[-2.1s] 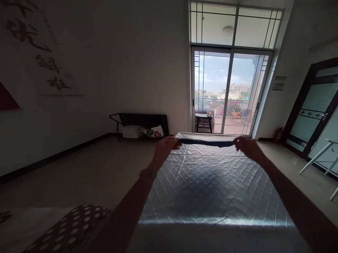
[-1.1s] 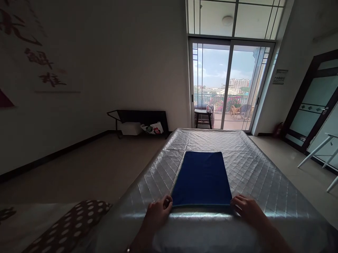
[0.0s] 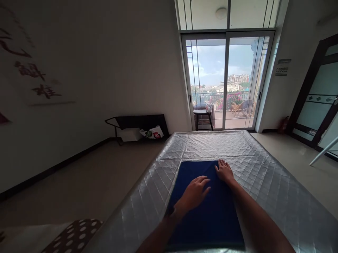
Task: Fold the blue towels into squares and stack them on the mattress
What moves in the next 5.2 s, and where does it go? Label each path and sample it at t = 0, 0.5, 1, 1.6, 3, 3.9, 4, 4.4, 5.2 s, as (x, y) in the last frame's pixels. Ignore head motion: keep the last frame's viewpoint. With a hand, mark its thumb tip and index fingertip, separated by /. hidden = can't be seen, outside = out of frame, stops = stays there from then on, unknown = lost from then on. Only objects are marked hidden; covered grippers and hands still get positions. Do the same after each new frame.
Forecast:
left hand: (210, 187)/(211, 180) (197, 167)/(194, 161) (195, 164)/(191, 158) (196, 171)/(191, 165) (193, 181)/(186, 173) (209, 181)/(206, 173) (219, 182)/(215, 174) (196, 185)/(191, 177) (213, 187)/(208, 177)
right hand: (216, 165)/(219, 159) (216, 165)/(218, 159) (216, 165)/(219, 159) (217, 164)/(219, 158) (216, 175)/(220, 167) (219, 182)/(222, 172) (220, 183)/(221, 172) (218, 181)/(221, 172) (221, 191)/(223, 180)

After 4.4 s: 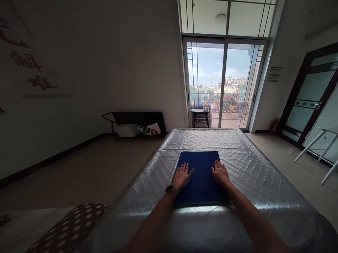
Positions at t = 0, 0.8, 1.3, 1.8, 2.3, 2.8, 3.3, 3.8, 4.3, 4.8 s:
left hand: (194, 169)/(189, 164) (207, 170)/(204, 164) (192, 180)/(186, 172) (184, 183)/(178, 174) (210, 187)/(207, 178) (185, 193)/(179, 182) (184, 193)/(179, 182) (183, 194)/(178, 183) (180, 192)/(178, 183) (188, 196)/(186, 192)
right hand: (212, 166)/(215, 160) (214, 174)/(216, 166) (213, 173)/(216, 166) (212, 184)/(215, 174) (213, 187)/(214, 176) (213, 186)/(216, 176) (215, 189)/(216, 179) (221, 198)/(218, 199) (227, 202)/(222, 205) (225, 195)/(222, 199)

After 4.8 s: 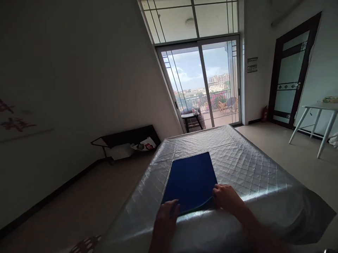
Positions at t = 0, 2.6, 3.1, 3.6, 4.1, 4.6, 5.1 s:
blue towel: (190, 182) (201, 192) (210, 152) (212, 131) (214, 139) (213, 140) (211, 142)
left hand: (180, 203)/(180, 200) (126, 183)/(126, 186) (173, 128)/(173, 130) (195, 136)/(194, 137) (198, 148)/(198, 150) (197, 150)/(197, 151) (196, 152)/(196, 153)

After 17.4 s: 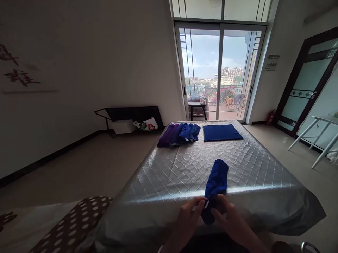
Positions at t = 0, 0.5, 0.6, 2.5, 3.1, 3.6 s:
blue towel: (216, 186) (214, 187) (213, 187) hidden (208, 163) (208, 159)
left hand: (204, 200)/(207, 202) (203, 199)/(202, 200) (201, 198)/(200, 198) unknown
right hand: (212, 208)/(211, 198) (209, 225)/(205, 204) (211, 221)/(206, 204) unknown

